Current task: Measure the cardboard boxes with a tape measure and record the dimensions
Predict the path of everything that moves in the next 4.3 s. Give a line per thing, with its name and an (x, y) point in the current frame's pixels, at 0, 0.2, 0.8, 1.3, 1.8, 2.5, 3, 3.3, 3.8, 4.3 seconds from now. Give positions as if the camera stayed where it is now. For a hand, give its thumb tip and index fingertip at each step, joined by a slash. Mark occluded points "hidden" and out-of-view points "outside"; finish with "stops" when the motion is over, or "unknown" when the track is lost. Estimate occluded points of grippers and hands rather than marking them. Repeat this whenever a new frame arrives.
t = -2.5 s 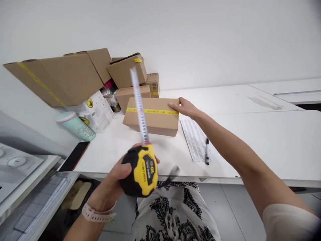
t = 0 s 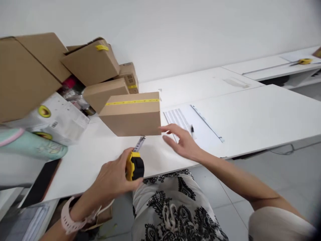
yellow and black tape measure: (134, 167) (138, 156) (146, 151) (140, 151) stops
black and white pen: (192, 131) (192, 131) (226, 118) (220, 120) (213, 114) (210, 116) (207, 118) stops
left hand: (139, 175)/(134, 150) (142, 161)/(138, 143) (151, 152)/(145, 138) (204, 166)/(204, 148) (200, 158)/(203, 148) stops
right hand: (167, 135)/(161, 129) (194, 127)/(197, 129) (213, 127)/(210, 125) (199, 131)/(201, 135) (200, 129)/(202, 133) (198, 134)/(203, 136) stops

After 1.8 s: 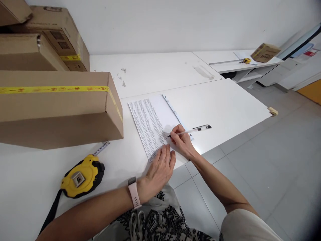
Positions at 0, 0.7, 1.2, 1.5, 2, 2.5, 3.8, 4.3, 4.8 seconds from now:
right hand: (169, 131)/(172, 135) (168, 136)/(173, 138) stops

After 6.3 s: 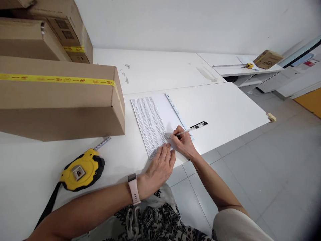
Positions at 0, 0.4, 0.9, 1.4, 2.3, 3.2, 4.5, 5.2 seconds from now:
cardboard box with yellow tape stripe: (62, 99) (62, 99) (62, 99) (62, 99) (71, 107) (103, 143) (102, 163) (102, 147)
yellow and black tape measure: (82, 171) (82, 171) (82, 171) (89, 167) outside outside (90, 122) hidden
black and white pen: (190, 129) (190, 129) (176, 141) (171, 147) (169, 174) stops
left hand: (170, 163)/(173, 150) (170, 164)/(173, 150) (170, 173)/(171, 153) (99, 173)/(79, 154) outside unknown
right hand: (171, 135)/(175, 138) (171, 135)/(176, 138) (175, 131)/(167, 125) (173, 131)/(170, 119) (122, 132)/(119, 106) (144, 108)/(140, 95) (147, 118)/(142, 119) (142, 117)/(140, 120)

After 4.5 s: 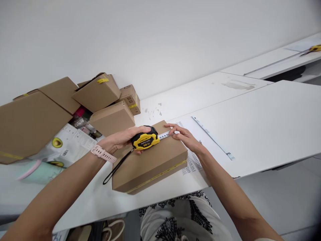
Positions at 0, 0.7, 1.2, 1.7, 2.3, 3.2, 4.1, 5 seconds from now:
cardboard box with yellow tape stripe: (150, 161) (150, 156) (151, 156) (150, 158) (150, 158) (150, 158) (141, 150) (133, 153)
yellow and black tape measure: (145, 139) (77, 178) (80, 177) outside outside outside (71, 216) outside
left hand: (152, 129)/(153, 137) (79, 169)/(86, 173) (80, 166)/(90, 171) outside/(92, 210) outside/(188, 216) outside/(204, 229) (49, 217)/(73, 188) (133, 222)/(166, 201)
right hand: (174, 136)/(170, 137) (171, 136)/(170, 138) (171, 136)/(170, 138) (164, 116)/(165, 115) (146, 128)/(144, 129) (141, 129)/(145, 130) (160, 134)/(159, 118) (133, 121)/(140, 125)

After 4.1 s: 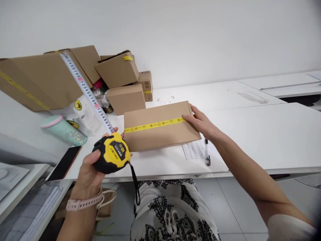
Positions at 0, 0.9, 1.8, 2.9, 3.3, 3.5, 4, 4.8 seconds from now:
cardboard box with yellow tape stripe: (160, 126) (153, 126) (153, 126) (155, 124) (157, 118) (155, 129) (156, 126) (156, 126)
yellow and black tape measure: (112, 153) (183, 185) (189, 196) (114, 147) (116, 130) (116, 124) (138, 117) (145, 119)
black and white pen: (207, 152) (207, 152) (207, 152) (207, 152) (207, 152) (207, 152) (207, 152) (231, 140)
left hand: (99, 148)/(109, 136) (173, 160)/(186, 162) (188, 186)/(192, 174) (113, 140)/(116, 132) (121, 120)/(122, 118) (121, 114)/(123, 116) (148, 122)/(140, 105) (206, 167)/(211, 150)
right hand: (184, 115)/(182, 103) (155, 101)/(159, 106) (157, 101)/(161, 104) (185, 121)/(187, 123) (182, 109)/(187, 113) (178, 109)/(184, 111) (208, 134)/(216, 138) (223, 137)/(217, 140)

